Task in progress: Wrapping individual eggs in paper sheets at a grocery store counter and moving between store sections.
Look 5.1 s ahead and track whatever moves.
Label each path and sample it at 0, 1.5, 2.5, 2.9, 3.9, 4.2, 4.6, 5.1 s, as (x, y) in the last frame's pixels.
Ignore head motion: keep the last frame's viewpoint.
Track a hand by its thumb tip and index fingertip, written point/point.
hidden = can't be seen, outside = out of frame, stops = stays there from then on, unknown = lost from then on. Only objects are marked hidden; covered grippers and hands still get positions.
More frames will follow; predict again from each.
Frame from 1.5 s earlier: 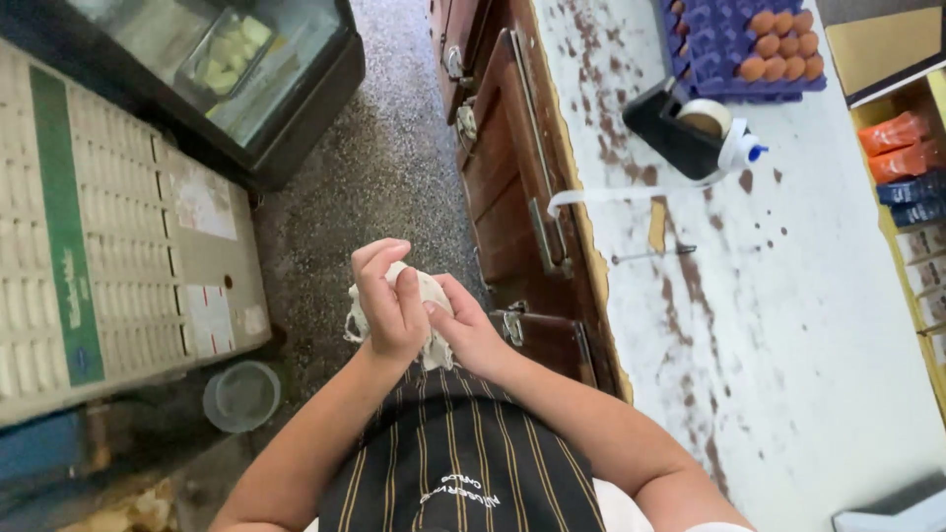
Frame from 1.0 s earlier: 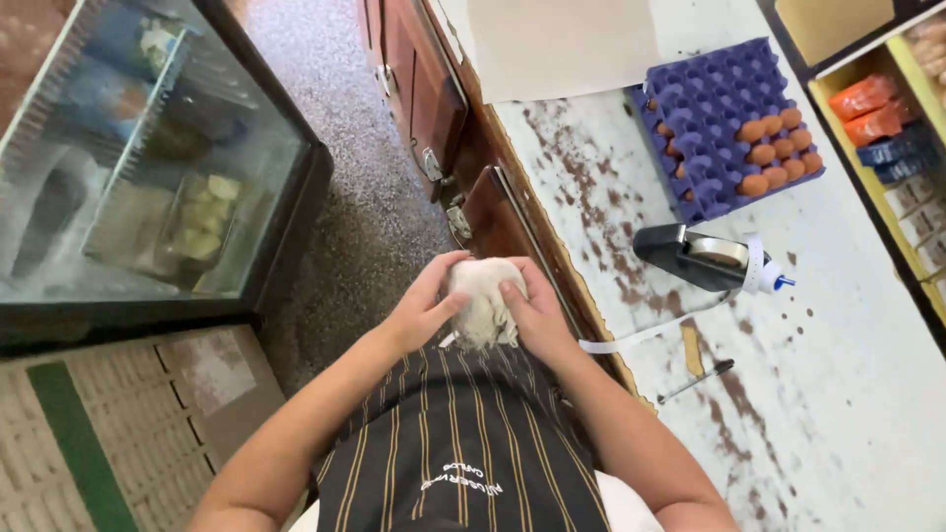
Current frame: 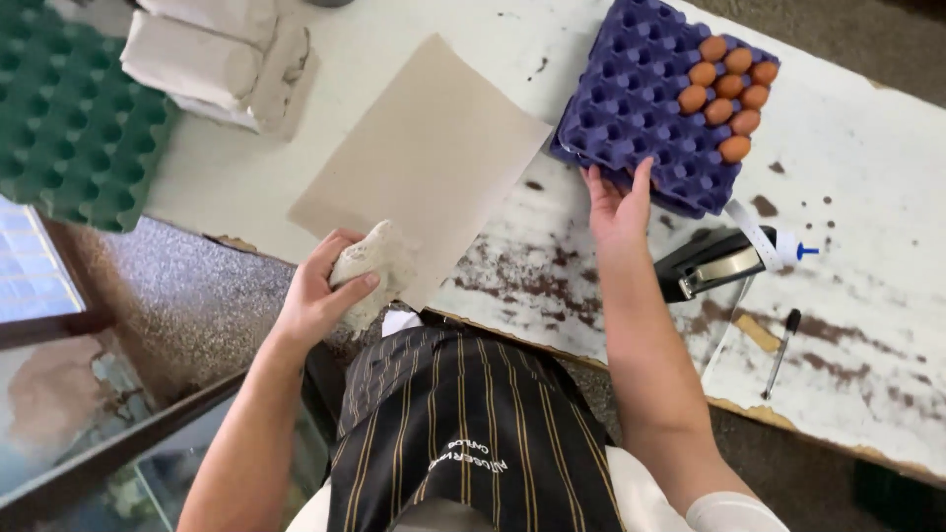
off-white cleaning rag: (372, 270) outside (582, 20) (582, 253) (613, 287) stops
beige paper sheet: (421, 170) (396, 163) (393, 160) (417, 162) (450, 155) (450, 155) (456, 158) (454, 167)
purple egg tray: (665, 106) (688, 109) stops
left hand: (379, 281)/(370, 274) (394, 224)/(388, 192) (396, 222)/(389, 192) (418, 230)/(416, 187) (365, 278)/(352, 289) (371, 250)/(391, 231) (386, 251)/(396, 227) (387, 258)/(397, 231)
right hand: (652, 155)/(624, 170) (574, 14)/(545, 1) (601, 32)/(610, 48) (597, 260)/(606, 215) (617, 320)/(624, 276) (559, 269)/(581, 230) (466, 287)/(466, 251) (418, 347)/(408, 338)

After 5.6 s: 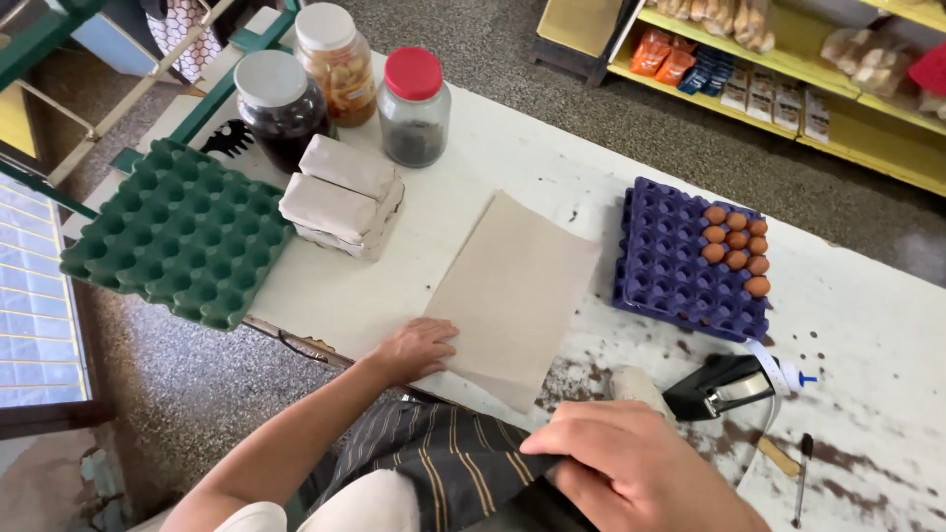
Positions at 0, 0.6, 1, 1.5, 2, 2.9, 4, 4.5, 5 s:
beige paper sheet: (510, 299) (513, 283) (518, 280) (532, 274) (534, 277) (537, 274) (539, 265) stops
pair of brown eggs: (714, 244) (714, 244) (714, 244) (714, 244) (714, 244) (716, 235) (525, 344) (518, 346) (514, 346)
left hand: (444, 368)/(451, 354) (443, 366)/(454, 352) (455, 357)/(460, 346) (470, 369)/(480, 340) (474, 350)/(486, 343) (465, 351)/(483, 340) (490, 343)/(500, 338) (498, 349)/(502, 344) (494, 355)/(508, 338)
right hand: (550, 462)/(524, 454) (496, 374)/(491, 362) (504, 391)/(503, 355) (517, 357)/(521, 356) (678, 253)/(712, 238) (708, 227)/(721, 225) (512, 356)/(515, 334) stops

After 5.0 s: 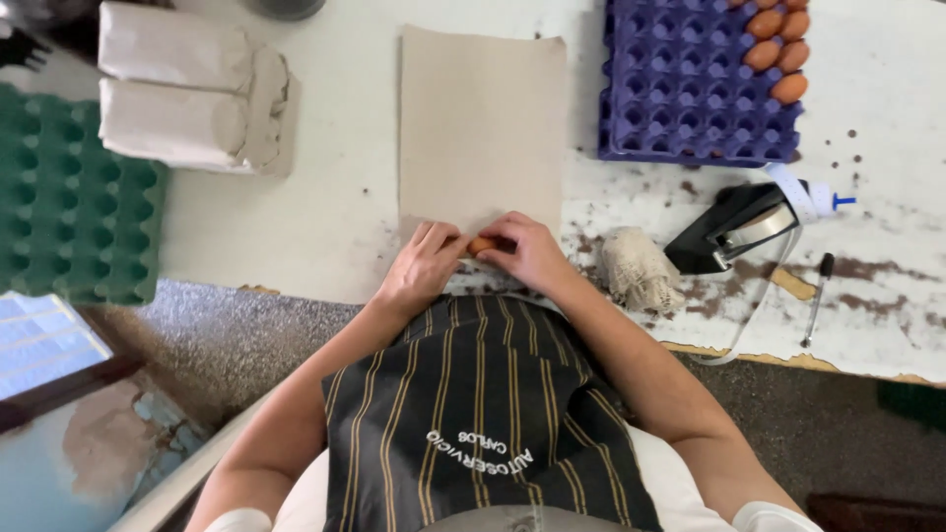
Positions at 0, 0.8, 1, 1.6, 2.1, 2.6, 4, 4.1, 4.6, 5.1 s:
beige paper sheet: (482, 136) (482, 136) (482, 136) (482, 136) (477, 161) (478, 149) (464, 152) (464, 153) (473, 155) (472, 159)
brown egg: (763, 55) (759, 50) (695, 99) (507, 243) (499, 252) hidden hidden hidden hidden hidden
left hand: (460, 258)/(470, 238) (441, 262)/(481, 243) (438, 264)/(481, 243) (460, 258)/(481, 238) (455, 264)/(459, 243) (457, 213)/(450, 207) (447, 234)/(442, 217) (447, 234)/(442, 217) (446, 235)/(443, 216) (437, 235)/(434, 219)
right hand: (476, 257)/(478, 235) (744, 49)/(785, 27) (746, 53)/(780, 30) (506, 257)/(503, 231) (501, 267)/(497, 245) (501, 251)/(504, 220) (514, 224)/(516, 219) (520, 222)/(517, 218) (523, 241)/(508, 222) (517, 236)/(503, 224)

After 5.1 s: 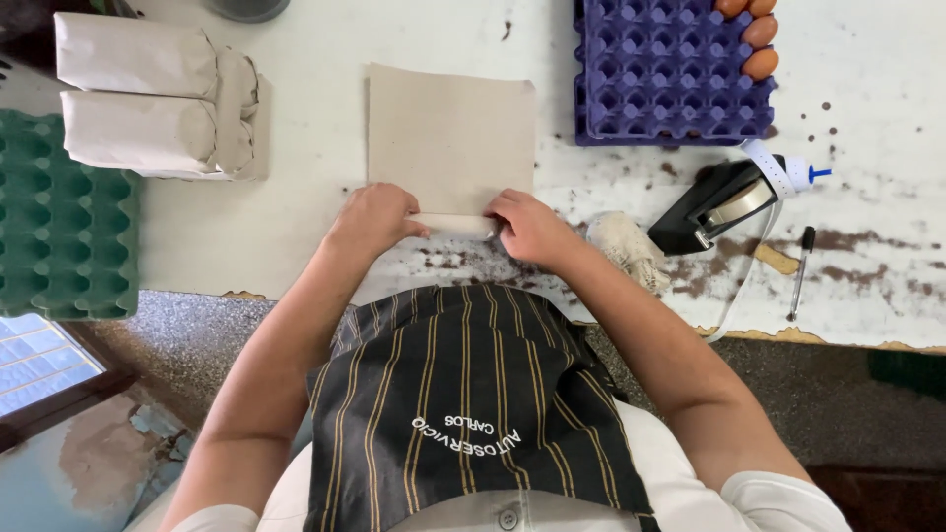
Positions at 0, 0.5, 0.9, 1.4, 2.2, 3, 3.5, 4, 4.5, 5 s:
beige paper sheet: (451, 152) (453, 151) (452, 153) (450, 162) (447, 170) (450, 163) (449, 156) (428, 180) (424, 171) (431, 164)
clear jar with red lid: (247, 9) (247, 9) (247, 9) (247, 9) (247, 9) (247, 9) (247, 9) outside outside outside
brown egg: (760, 64) (760, 64) (760, 64) (760, 64) (752, 35) (431, 207) (412, 209) stops
left hand: (421, 232)/(417, 215) (402, 221)/(409, 216) (402, 215)/(404, 219) (427, 247)/(433, 220) stops
right hand: (501, 228)/(487, 217) (491, 242)/(488, 214) (491, 242)/(487, 216) (499, 222)/(502, 190) (739, 44)/(751, 40) (412, 224)/(411, 199) (426, 201)/(429, 162) unknown

